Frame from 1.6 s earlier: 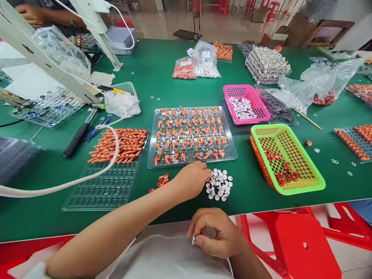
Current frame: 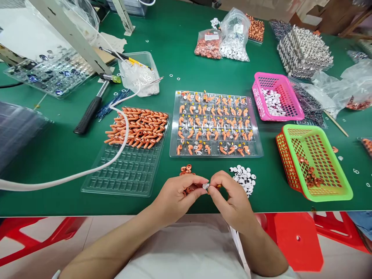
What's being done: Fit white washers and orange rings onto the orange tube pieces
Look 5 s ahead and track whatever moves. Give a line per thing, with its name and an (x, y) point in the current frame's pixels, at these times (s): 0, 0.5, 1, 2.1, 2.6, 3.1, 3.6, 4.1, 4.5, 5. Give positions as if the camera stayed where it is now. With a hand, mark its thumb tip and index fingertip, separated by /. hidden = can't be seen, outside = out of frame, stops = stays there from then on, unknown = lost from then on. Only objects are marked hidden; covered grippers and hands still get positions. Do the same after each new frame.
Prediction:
small white washer: (205, 186) (205, 187) (206, 189) hidden (214, 185) (213, 190) (213, 187) (212, 187) stops
orange tube piece: (214, 187) (213, 187) (216, 186) (219, 186) (220, 187) (220, 194) (218, 187) (214, 188) (218, 186) (217, 188)
left hand: (204, 189)/(209, 186) (204, 188)/(210, 186) (203, 188)/(212, 188) (207, 190)/(215, 188) (213, 188)/(214, 185) (214, 190)/(213, 189) (214, 188)/(215, 187) (211, 186)/(211, 190) (214, 188)/(214, 186) (214, 189)/(214, 187)
right hand: (212, 187)/(213, 194) (211, 188)/(213, 195) (212, 187)/(214, 194) (214, 188)/(217, 194) (217, 191)/(216, 185) (215, 197)/(215, 189) (215, 193)/(215, 184) (213, 194)/(210, 187) (216, 191)/(214, 181) (217, 193)/(214, 184)

